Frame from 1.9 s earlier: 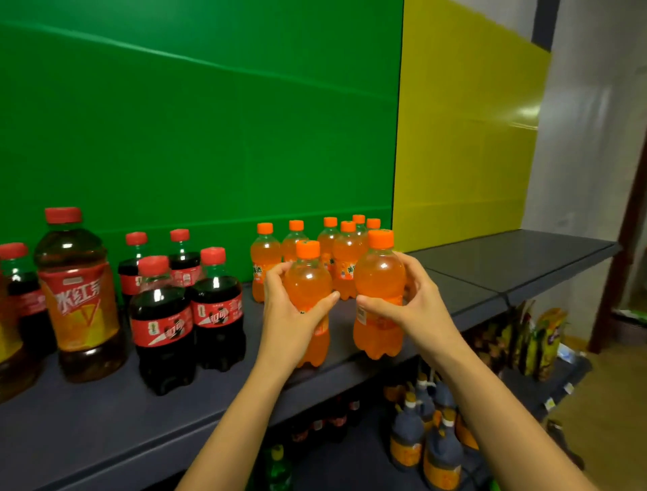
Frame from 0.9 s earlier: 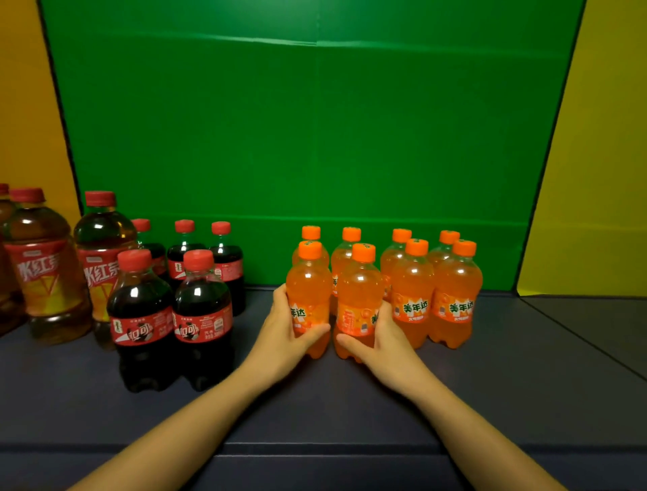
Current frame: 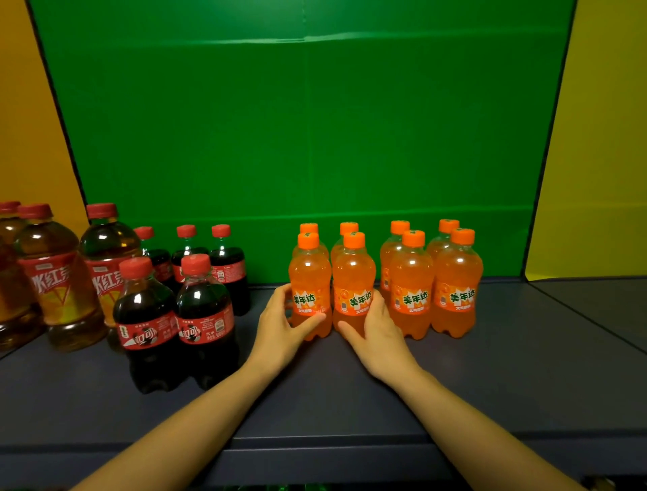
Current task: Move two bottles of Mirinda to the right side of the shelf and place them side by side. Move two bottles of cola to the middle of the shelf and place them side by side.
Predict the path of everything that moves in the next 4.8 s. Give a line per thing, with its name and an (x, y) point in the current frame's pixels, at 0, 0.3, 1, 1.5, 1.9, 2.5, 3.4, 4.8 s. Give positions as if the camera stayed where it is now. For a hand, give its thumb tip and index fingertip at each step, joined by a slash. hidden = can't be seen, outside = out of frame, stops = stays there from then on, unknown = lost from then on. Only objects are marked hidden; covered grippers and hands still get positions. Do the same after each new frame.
small cola bottle: (148, 326) (148, 326) (148, 326) (148, 326) (148, 326) (148, 326) (169, 294) (140, 290)
small cola bottle: (205, 322) (205, 322) (205, 322) (205, 322) (205, 322) (205, 322) (230, 292) (243, 289)
left hand: (324, 314)/(302, 281) (330, 317)/(299, 278) (337, 321)/(310, 268) (352, 321)/(317, 272) (313, 330)/(302, 308) (147, 357)/(108, 330) (189, 324)/(173, 283) (74, 302)/(40, 263)
right hand: (337, 319)/(363, 284) (342, 321)/(369, 279) (427, 307)/(455, 254) (419, 306)/(443, 257) (445, 287)/(451, 268) (234, 351)/(245, 308) (209, 320)/(229, 278) (80, 288)/(123, 234)

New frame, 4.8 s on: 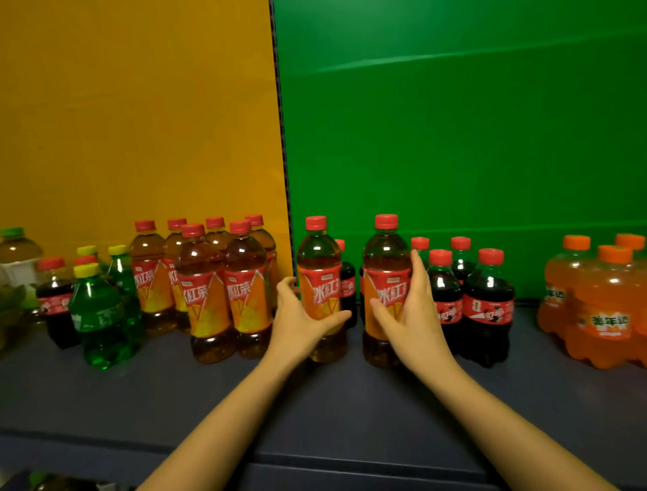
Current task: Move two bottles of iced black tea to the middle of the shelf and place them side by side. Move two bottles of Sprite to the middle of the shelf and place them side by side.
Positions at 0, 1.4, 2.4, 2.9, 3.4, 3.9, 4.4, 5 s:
iced black tea bottle: (320, 290) (94, 324) (110, 304) (114, 302) (128, 294) (121, 291) stops
iced black tea bottle: (386, 291) (184, 306) (151, 308) (170, 296) (175, 293) (162, 293) stops
green Sprite bottle: (99, 316) (99, 316) (99, 316) (99, 316) (99, 316) (99, 316) (99, 316) outside
green Sprite bottle: (123, 291) (123, 291) (123, 291) (123, 291) (123, 291) (123, 291) (123, 291) (107, 313)
left hand: (350, 313)/(303, 273) (112, 345)/(114, 301) (115, 327)/(107, 286) (115, 335)/(100, 296) (128, 323)/(102, 289) (116, 328)/(93, 293) outside outside
right hand: (371, 299)/(408, 246) (132, 312)/(181, 265) (107, 342)/(158, 300) (133, 325)/(178, 294) (143, 332)/(185, 297) (133, 337)/(163, 297) (25, 326)/(45, 284) (40, 326)/(80, 279)

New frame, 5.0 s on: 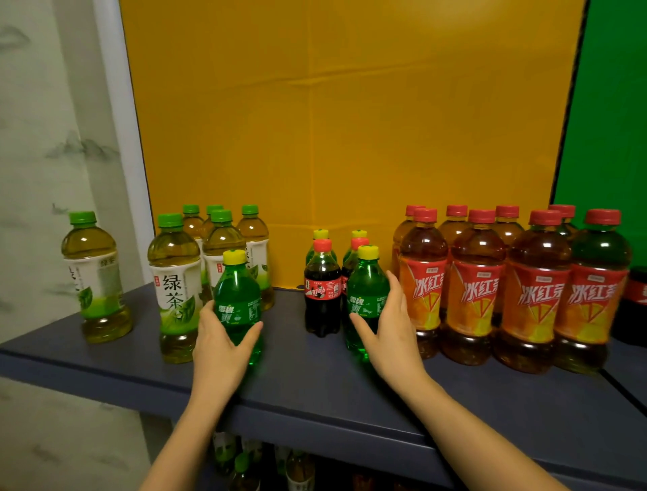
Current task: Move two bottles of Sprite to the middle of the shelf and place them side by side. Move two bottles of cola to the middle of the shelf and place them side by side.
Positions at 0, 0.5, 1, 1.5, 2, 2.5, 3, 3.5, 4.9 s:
green Sprite bottle: (239, 309) (310, 308) stops
small cola bottle: (323, 289) (323, 289) (323, 289) (327, 276) (309, 255) (337, 133) outside outside outside
small cola bottle: (353, 278) (353, 278) (353, 278) (351, 283) (350, 259) (407, 126) outside outside outside
left hand: (261, 325)/(218, 297) (331, 325)/(291, 293) (318, 248)/(308, 242) (329, 280)/(333, 267) (324, 247)/(323, 242) (360, 108)/(345, 108) outside outside outside
right hand: (350, 312)/(385, 265) (357, 312)/(394, 265) (345, 216)/(348, 209) (349, 275)/(362, 265) (336, 248)/(359, 235) (387, 103)/(410, 95) outside outside outside

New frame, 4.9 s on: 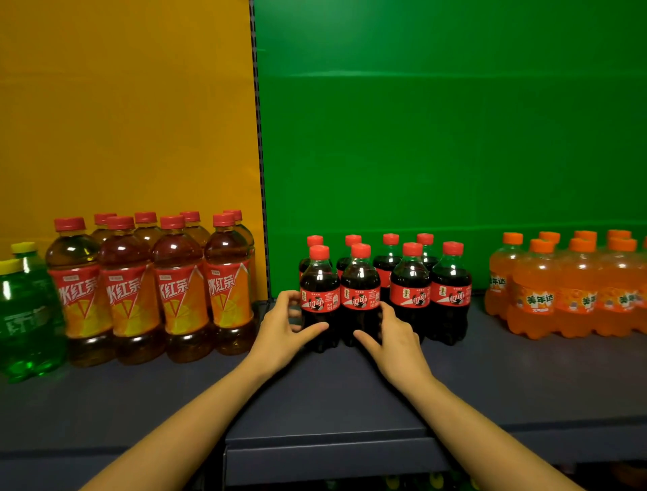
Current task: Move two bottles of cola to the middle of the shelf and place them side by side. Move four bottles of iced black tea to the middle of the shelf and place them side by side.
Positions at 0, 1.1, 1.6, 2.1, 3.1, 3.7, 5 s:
small cola bottle: (361, 296) (362, 295) (362, 295) (362, 295) (336, 289) hidden hidden
left hand: (325, 321)/(306, 291) (335, 331)/(299, 291) (342, 331)/(291, 271) (339, 330)/(318, 279) (163, 329)/(154, 321) (112, 318)/(60, 269) outside
right hand: (354, 329)/(378, 295) (373, 326)/(387, 291) (444, 317)/(442, 267) (421, 312)/(422, 275) (334, 291)/(339, 272) (175, 319)/(231, 270) (76, 324)/(54, 317)

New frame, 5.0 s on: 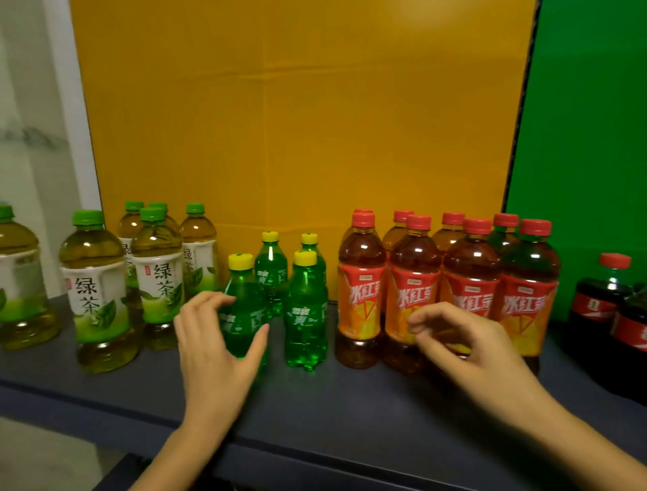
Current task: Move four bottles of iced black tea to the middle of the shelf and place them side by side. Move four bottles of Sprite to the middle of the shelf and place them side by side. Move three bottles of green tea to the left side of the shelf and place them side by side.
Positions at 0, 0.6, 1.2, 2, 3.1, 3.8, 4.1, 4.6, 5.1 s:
green Sprite bottle: (244, 314) (245, 302) (255, 292) (259, 288) (244, 286) stops
green Sprite bottle: (305, 311) (300, 308) (297, 295) (294, 292) (278, 289) stops
green tea bottle: (98, 292) (98, 292) (98, 292) (98, 292) (113, 285) (146, 272) (140, 271) stops
green tea bottle: (160, 278) (160, 278) (160, 278) (160, 278) (163, 279) (175, 277) stops
green tea bottle: (16, 278) (16, 278) (16, 278) (16, 278) (16, 278) (16, 278) (16, 278) (10, 277) (103, 267)
left hand: (267, 322)/(236, 297) (249, 325)/(243, 288) (262, 319)/(249, 286) (261, 320)/(248, 281) (113, 334)/(112, 301) (143, 315)/(144, 287) (89, 326)/(104, 288) outside/(17, 281) (84, 309)/(96, 272)
right hand: (414, 335)/(404, 326) (282, 334)/(300, 287) (270, 313)/(309, 292) (269, 312)/(307, 282) (134, 322)/(168, 285) (141, 305)/(189, 286) (136, 308)/(183, 284) (148, 312)/(184, 286) (145, 312)/(182, 285)

